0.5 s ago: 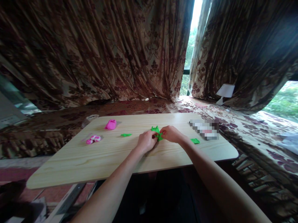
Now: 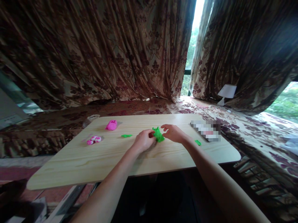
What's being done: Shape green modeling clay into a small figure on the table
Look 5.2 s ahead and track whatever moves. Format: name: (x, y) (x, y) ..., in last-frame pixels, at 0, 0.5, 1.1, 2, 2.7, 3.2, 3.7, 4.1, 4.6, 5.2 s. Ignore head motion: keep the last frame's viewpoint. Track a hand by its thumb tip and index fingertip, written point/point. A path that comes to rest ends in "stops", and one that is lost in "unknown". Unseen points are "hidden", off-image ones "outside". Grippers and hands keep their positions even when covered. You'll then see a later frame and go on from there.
large green clay figure: (158, 134) (158, 135) (158, 135) (158, 134) (158, 136) (157, 126) (168, 121) (172, 127) stops
left hand: (154, 138)/(156, 134) (152, 130)/(153, 130) (153, 129)/(154, 130) (152, 128)/(153, 126) (153, 131)/(155, 122) (151, 118)/(155, 122) (165, 121)/(166, 120) (169, 122)/(167, 121) stops
right hand: (164, 134)/(161, 129) (160, 128)/(157, 127) (157, 127)/(154, 127) (158, 127)/(155, 123) (159, 129)/(155, 127) (161, 120)/(158, 121) (173, 118)/(172, 117) (181, 123)/(177, 122) (178, 125)/(179, 127) (178, 125)/(178, 124)

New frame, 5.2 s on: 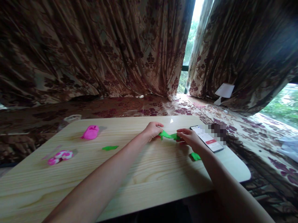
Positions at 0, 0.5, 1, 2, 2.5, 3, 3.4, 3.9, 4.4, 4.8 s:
large green clay figure: (169, 136) (170, 135) (169, 137) (166, 130) (154, 135) (152, 135) (156, 133) (154, 135) (156, 135) (154, 138)
left hand: (165, 132)/(165, 127) (166, 131)/(166, 126) (164, 131)/(164, 128) (159, 126)/(161, 126) (149, 131)/(150, 128) (144, 139)/(150, 127) (148, 132)/(149, 131) (147, 134)/(143, 141) (155, 133)/(156, 134) (152, 135)/(155, 135)
right hand: (178, 133)/(177, 132) (178, 133)/(177, 132) (177, 135)/(175, 134) (175, 127)/(173, 126) (162, 131)/(160, 133) (163, 136)/(158, 130) (163, 129)/(163, 132) (164, 133)/(168, 138) (161, 137)/(161, 136) (160, 138)/(156, 133)

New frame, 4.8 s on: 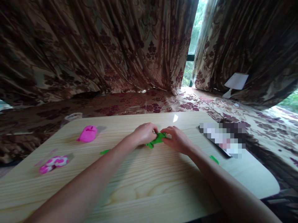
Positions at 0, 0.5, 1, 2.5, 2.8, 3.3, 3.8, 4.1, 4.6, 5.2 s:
large green clay figure: (157, 139) (160, 137) (161, 137) (161, 136) (162, 136) (149, 138) (146, 138) stops
left hand: (156, 136)/(159, 136) (159, 135)/(164, 133) (160, 135)/(163, 135) (162, 138)/(162, 136) (161, 136)/(163, 133) (138, 134)/(140, 134) (140, 140)/(142, 142) (141, 141)/(142, 142) (143, 140)/(143, 141) (143, 139)/(146, 138)
right hand: (165, 139)/(160, 134) (165, 137)/(165, 135) (166, 138)/(165, 138) (165, 138)/(162, 139) (165, 139)/(162, 137) (153, 145)/(150, 139) (144, 140)/(146, 140) (144, 139)/(148, 139) (153, 141)/(150, 144) (152, 144)/(148, 145)

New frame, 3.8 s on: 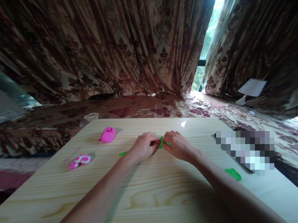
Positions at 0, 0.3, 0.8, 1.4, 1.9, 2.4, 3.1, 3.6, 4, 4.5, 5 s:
left hand: (158, 145)/(159, 147) (159, 145)/(159, 146) (160, 145)/(160, 145) (160, 143)/(162, 143) (161, 144)/(163, 142) (160, 144)/(159, 145) (160, 146)/(160, 146) (160, 146)/(160, 147) (158, 145)/(159, 144) (156, 145)/(155, 143) (156, 136)/(159, 135)
right hand: (163, 145)/(163, 145) (162, 144)/(165, 144) (171, 147)/(167, 149) (170, 150)/(166, 150) (171, 150)/(167, 151) (167, 142)/(165, 143) (165, 146)/(163, 143) (164, 144)/(163, 143) (171, 136)/(167, 135) (163, 137)/(159, 138) (172, 133)/(165, 132)

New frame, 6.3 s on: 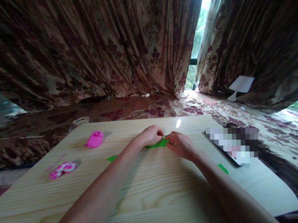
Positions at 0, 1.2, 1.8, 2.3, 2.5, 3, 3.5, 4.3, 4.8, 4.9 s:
large green clay figure: (161, 143) (166, 141) (166, 141) (169, 140) (167, 140) (164, 140) (165, 140) (163, 140) (159, 142) (158, 142)
left hand: (162, 138)/(164, 139) (162, 144)/(165, 145) (165, 143)/(165, 144) (165, 145)/(165, 143) (164, 141)/(164, 142) (162, 134)/(164, 135) (160, 141)/(164, 140) (158, 141)/(159, 139) (154, 135)/(156, 138) (151, 134)/(151, 137)
right hand: (169, 143)/(167, 143) (175, 140)/(174, 142) (170, 143)/(170, 145) (183, 136)/(183, 139) (180, 133)/(179, 136) (177, 136)/(176, 138) (174, 143)/(172, 144) (173, 137)/(170, 137) (171, 142)/(167, 138) (171, 140)/(167, 134)

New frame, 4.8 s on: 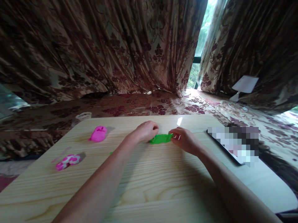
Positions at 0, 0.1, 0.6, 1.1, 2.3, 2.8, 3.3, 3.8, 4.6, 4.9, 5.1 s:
large green clay figure: (161, 139) (161, 138) (169, 138) (169, 138) (171, 137) (170, 138) (169, 137) (170, 138) (169, 138) (162, 139) (162, 139)
left hand: (157, 131)/(158, 134) (154, 130)/(154, 134) (166, 137)/(168, 140) (167, 140)/(168, 140) (169, 139)/(170, 141) (167, 140)/(169, 143) (167, 139)/(170, 139) unknown
right hand: (173, 139)/(169, 135) (174, 137)/(169, 131) (175, 136)/(173, 137) (176, 139)/(170, 138) (176, 139)/(172, 139) (175, 134)/(169, 131) (174, 141)/(171, 139) (174, 140)/(172, 140) (175, 139)/(174, 140) (180, 133)/(175, 133) (178, 134)/(173, 134)

